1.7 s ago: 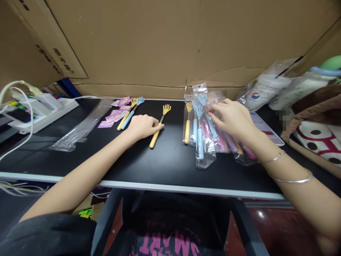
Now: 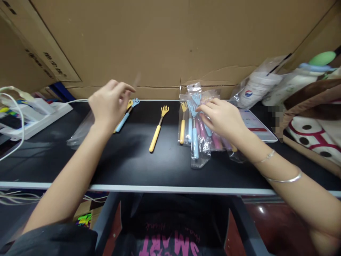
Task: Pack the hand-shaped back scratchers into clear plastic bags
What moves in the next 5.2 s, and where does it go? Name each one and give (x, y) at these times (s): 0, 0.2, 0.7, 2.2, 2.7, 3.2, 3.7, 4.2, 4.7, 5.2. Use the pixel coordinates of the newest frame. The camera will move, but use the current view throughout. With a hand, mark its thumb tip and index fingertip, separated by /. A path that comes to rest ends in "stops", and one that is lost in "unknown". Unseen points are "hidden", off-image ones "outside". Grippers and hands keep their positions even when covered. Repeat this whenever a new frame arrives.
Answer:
long clear plastic bag: (109, 110) (138, 134) (142, 130) (150, 126) stops
left hand: (129, 91)/(132, 91) (172, 123)/(172, 125) (174, 130)/(173, 131) (174, 131)/(171, 131) (173, 131)/(171, 132) (172, 132)/(172, 132) (171, 132)/(171, 133) (171, 134)/(171, 135) (171, 133)/(173, 133) (171, 130)/(171, 131)
right hand: (201, 113)/(199, 113) (192, 121)/(185, 115) (185, 130)/(183, 129) (184, 132)/(182, 133) (184, 132)/(182, 134) (184, 133)/(182, 134) (183, 136)/(181, 136) (183, 137)/(179, 138) (182, 137)/(180, 137) (183, 133)/(179, 133)

